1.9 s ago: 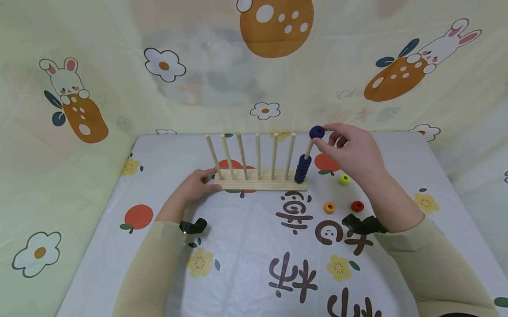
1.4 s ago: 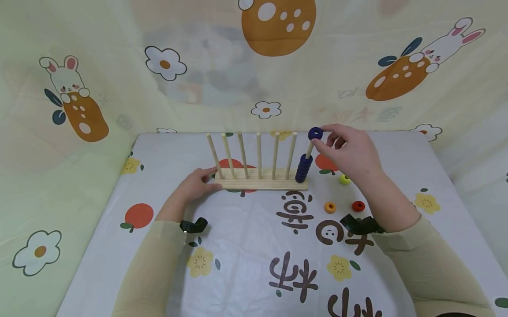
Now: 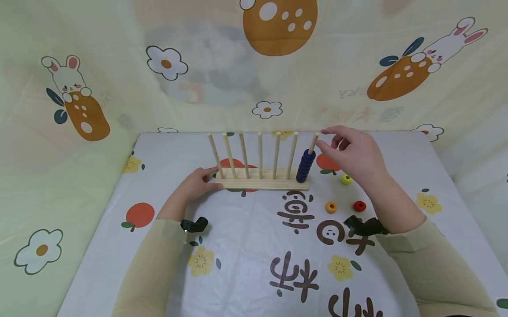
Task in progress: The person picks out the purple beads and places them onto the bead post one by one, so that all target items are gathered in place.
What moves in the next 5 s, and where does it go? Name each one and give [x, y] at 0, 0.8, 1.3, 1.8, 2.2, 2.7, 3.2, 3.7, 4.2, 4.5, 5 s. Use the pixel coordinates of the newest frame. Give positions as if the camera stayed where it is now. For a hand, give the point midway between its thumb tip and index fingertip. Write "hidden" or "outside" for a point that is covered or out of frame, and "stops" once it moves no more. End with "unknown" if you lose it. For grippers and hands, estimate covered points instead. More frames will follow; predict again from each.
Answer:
right hand: [325, 139] [342, 146] [352, 151] [359, 156] [363, 160] [366, 163] [364, 163] [365, 163] [367, 161] [366, 159] [361, 155]

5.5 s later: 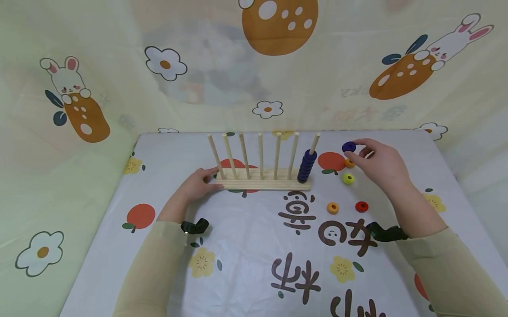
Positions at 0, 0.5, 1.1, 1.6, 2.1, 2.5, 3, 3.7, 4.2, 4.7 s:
purple bead: [348, 147] [342, 142] [335, 136] [329, 132] [323, 132] [319, 133] [318, 136] [312, 149] stops
right hand: [354, 150] [348, 145] [342, 137] [336, 133] [330, 134] [325, 135] [323, 136] [323, 139] [325, 141] [334, 156]

